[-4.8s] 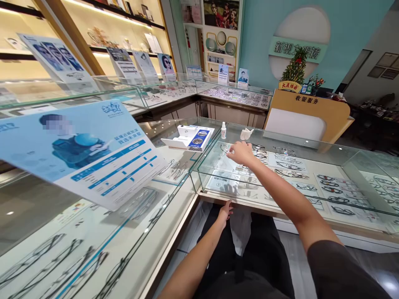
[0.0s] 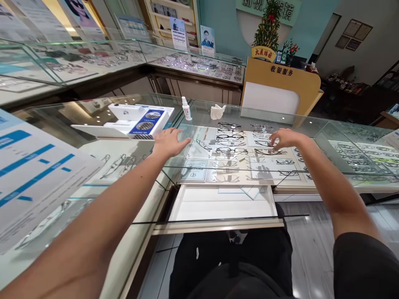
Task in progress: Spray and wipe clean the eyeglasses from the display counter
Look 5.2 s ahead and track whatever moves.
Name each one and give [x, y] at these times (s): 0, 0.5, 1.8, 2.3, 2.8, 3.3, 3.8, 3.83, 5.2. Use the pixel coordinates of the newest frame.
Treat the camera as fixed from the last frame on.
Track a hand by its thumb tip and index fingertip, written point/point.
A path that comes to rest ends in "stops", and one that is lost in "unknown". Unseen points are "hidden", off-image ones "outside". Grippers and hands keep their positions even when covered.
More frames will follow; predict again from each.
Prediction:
black-framed eyeglasses: [268, 152] [264, 149] [259, 174] stops
black-framed eyeglasses: [263, 143] [262, 144] [258, 169] [258, 168] [257, 163] [256, 161] stops
right hand: [267, 147]/[272, 144] [269, 147]/[267, 149] [259, 176]/[259, 170] [263, 171]/[263, 171] [258, 167]/[259, 162] [257, 167]/[257, 162] [239, 195]/[244, 196] [239, 189]/[246, 191] [240, 188]/[234, 184]

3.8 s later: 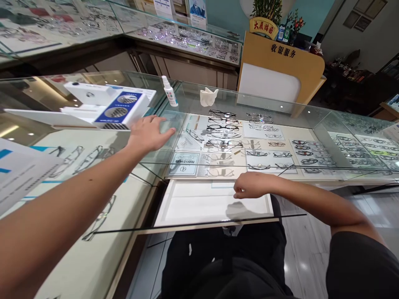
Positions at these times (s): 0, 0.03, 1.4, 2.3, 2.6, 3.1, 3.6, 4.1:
right hand: [234, 191]/[239, 191] [233, 185]/[241, 187] [235, 182]/[228, 178] [252, 150]/[255, 145] [252, 149]/[256, 145] unknown

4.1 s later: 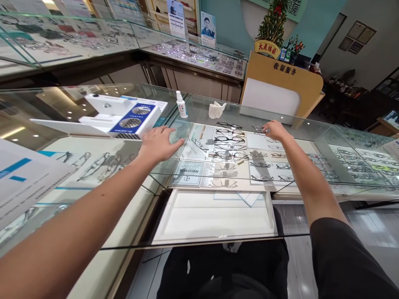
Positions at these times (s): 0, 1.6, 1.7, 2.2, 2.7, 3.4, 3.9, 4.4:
thin metal-framed eyeglasses: [261, 130] [241, 156] [245, 148] [254, 144] stops
right hand: [267, 133]/[262, 132] [233, 154]/[235, 148] [239, 149]/[240, 144] [252, 148]/[253, 143] [252, 149]/[253, 145] [254, 148]/[255, 144] [252, 146]/[253, 142] [258, 146]/[256, 147]

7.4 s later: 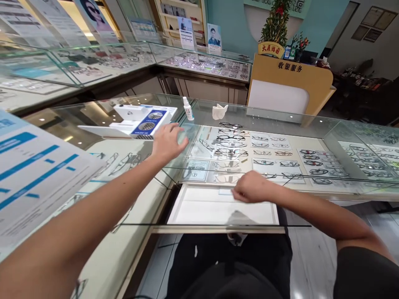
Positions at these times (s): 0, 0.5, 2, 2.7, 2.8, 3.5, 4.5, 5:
dark round-framed eyeglasses: [231, 154] [231, 154] [244, 201] [235, 178] stops
thin dark-framed eyeglasses: [231, 145] [231, 145] [244, 197] [236, 174] [236, 173] [237, 169] stops
left hand: [189, 137]/[185, 131] [233, 152]/[231, 148] [234, 198]/[231, 200] [233, 178]/[231, 180] [233, 179]/[230, 180] [237, 175]/[230, 173] [246, 203]/[242, 206] [182, 141]/[181, 143]
right hand: [234, 190]/[245, 198] [287, 146]/[288, 157] [280, 144]/[288, 138] stops

